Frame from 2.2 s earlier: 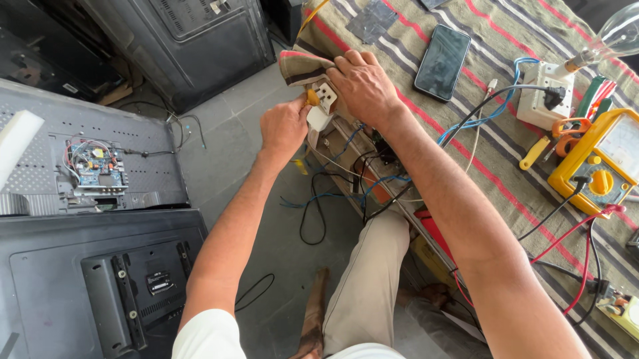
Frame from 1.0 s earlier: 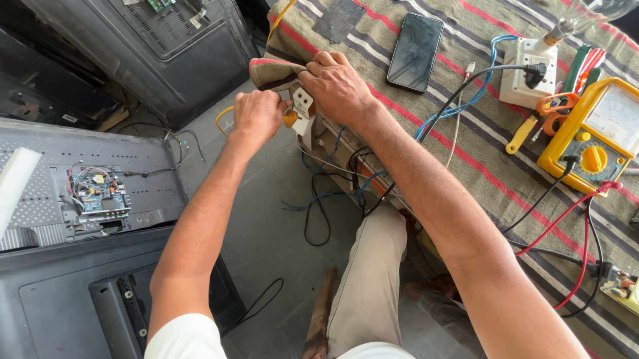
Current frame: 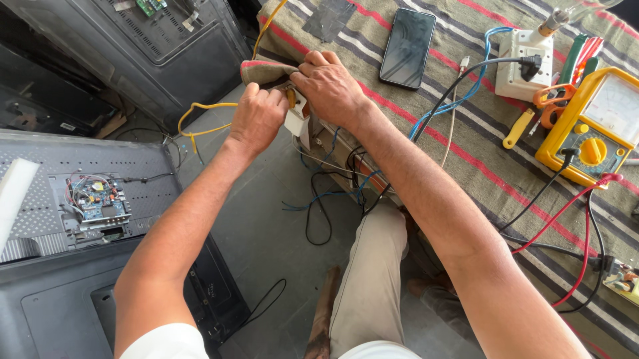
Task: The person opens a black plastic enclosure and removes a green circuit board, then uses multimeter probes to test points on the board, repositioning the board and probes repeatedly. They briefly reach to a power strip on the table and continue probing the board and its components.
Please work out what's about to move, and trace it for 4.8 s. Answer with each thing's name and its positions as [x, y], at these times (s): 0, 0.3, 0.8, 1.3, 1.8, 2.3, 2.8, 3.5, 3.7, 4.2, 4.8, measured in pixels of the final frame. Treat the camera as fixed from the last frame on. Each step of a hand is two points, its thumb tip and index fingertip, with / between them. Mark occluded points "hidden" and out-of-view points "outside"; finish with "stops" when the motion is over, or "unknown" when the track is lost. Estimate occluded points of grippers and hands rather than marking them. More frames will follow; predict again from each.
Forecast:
green circuit board: [624, 281] [624, 281] [624, 281] [624, 281] [624, 281] [624, 281] [627, 282] [635, 279] outside [636, 254] outside
striped tablecloth: [474, 135] [473, 135] [471, 132] [465, 147] [487, 164] stops
left hand: [283, 99]/[284, 102] [294, 93]/[293, 98] [292, 99]/[301, 91] [308, 103]/[297, 93] [460, 164]/[470, 158] outside [615, 301]/outside [599, 259]/outside [607, 253]/[638, 242] [611, 219]/[626, 217] outside
right hand: [296, 108]/[289, 78] [294, 109]/[287, 76] [301, 101]/[279, 63] [307, 164]/[291, 133] [572, 255]/[576, 242] outside outside outside outside outside outside

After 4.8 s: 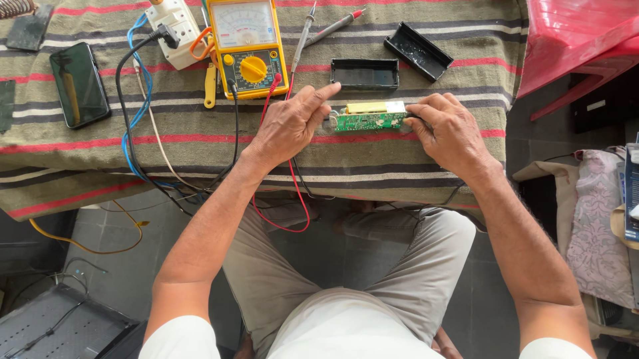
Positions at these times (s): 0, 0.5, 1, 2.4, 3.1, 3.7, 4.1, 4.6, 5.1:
green circuit board: [371, 119] [371, 107] [366, 108] [368, 97] stops
red-tipped multimeter probe: [335, 27] [335, 27] [335, 27] [335, 27] [337, 15] [338, 0] [326, 137] [276, 97] [299, 107]
black-tipped multimeter probe: [303, 40] [303, 40] [303, 40] [303, 40] [301, 49] [322, 27] [338, 191] [457, 142] [424, 129]
left hand: [329, 112]/[337, 84] [334, 103]/[328, 104] [333, 98]/[324, 103] [247, 133]/[214, 114] [261, 156]/[239, 147] [223, 137]/[217, 123] [326, 138]/[326, 108] [299, 85]/[306, 68] [321, 93]/[317, 79]
right hand: [407, 121]/[409, 107] [410, 104]/[415, 99] [404, 108]/[409, 104] [420, 91]/[420, 84] [322, 28]/[303, 18] [340, 7]/outside [344, 154]/[326, 144] [428, 112]/[434, 100] [397, 102]/[408, 97]

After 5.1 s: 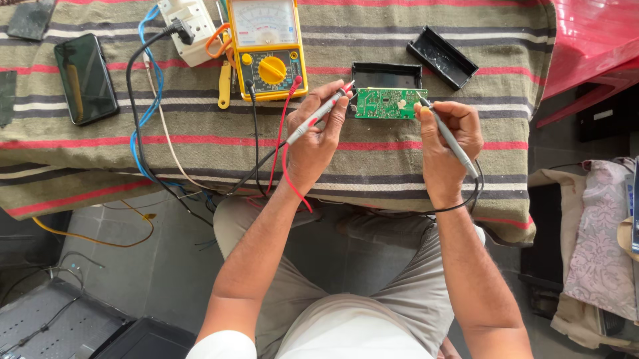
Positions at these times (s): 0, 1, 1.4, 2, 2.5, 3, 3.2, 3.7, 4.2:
red-tipped multimeter probe: [321, 113] [332, 119] [333, 118] [340, 116] stops
black-tipped multimeter probe: [449, 140] [425, 138] [418, 135] [413, 133] [411, 131] [411, 132] [411, 132] [409, 132] hidden
left hand: [345, 100]/[341, 84] [356, 111]/[353, 101] [357, 109]/[354, 99] [364, 109]/[360, 94] [366, 108]/[363, 92] stops
right hand: [422, 111]/[434, 106] [403, 121]/[410, 110] [399, 121]/[405, 111] [391, 122]/[399, 111] [388, 122]/[396, 110] stops

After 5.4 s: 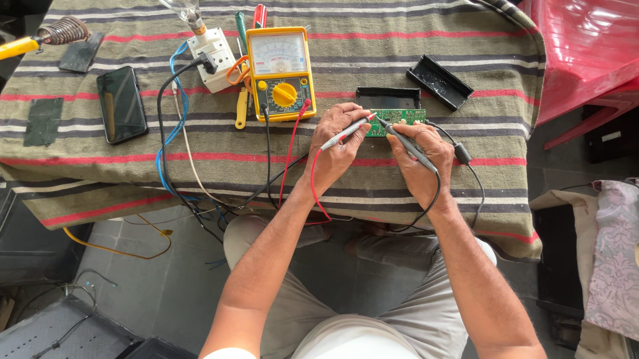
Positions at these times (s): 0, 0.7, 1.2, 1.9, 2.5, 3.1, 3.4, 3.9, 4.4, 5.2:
red-tipped multimeter probe: [346, 133] [348, 132] [348, 133] [349, 132] [345, 136] [345, 143] [348, 146] stops
black-tipped multimeter probe: [409, 147] [412, 147] [413, 148] [412, 148] [429, 152] [441, 154] [437, 163] [433, 160] stops
left hand: [368, 127]/[368, 113] [371, 129]/[370, 113] [372, 128]/[370, 113] [372, 128]/[370, 114] [368, 130]/[366, 120] [368, 137]/[366, 125] [371, 141]/[370, 128] [373, 144]/[372, 129] [376, 146]/[374, 130] [374, 146]/[372, 135]
right hand: [388, 138]/[395, 127] [392, 138]/[399, 128] [392, 137]/[400, 127] [392, 137]/[400, 127] [408, 136]/[410, 135] [422, 135]/[424, 135] [417, 146]/[420, 144] [411, 146]/[414, 143] stops

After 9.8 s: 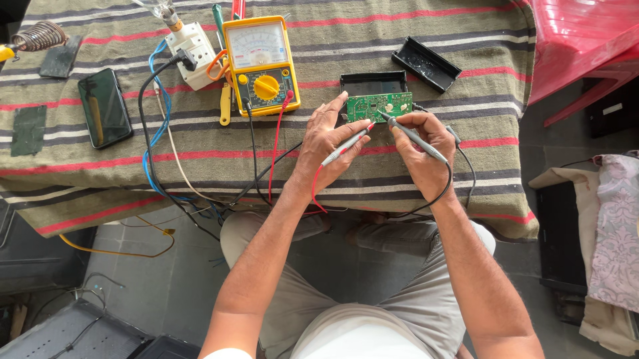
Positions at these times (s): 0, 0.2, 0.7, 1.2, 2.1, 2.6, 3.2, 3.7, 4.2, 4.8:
black-tipped multimeter probe: [416, 139] [416, 139] [414, 138] [415, 137] [426, 136] [425, 139] [431, 139] [429, 139] [422, 142] [420, 143]
right hand: [394, 130]/[399, 122] [394, 131]/[396, 121] [393, 129]/[394, 121] [391, 130]/[393, 124] [407, 125]/[407, 121] [405, 128]/[404, 125] [413, 124]/[414, 123] [410, 126]/[411, 124] [403, 128]/[404, 126] [401, 129]/[404, 128]

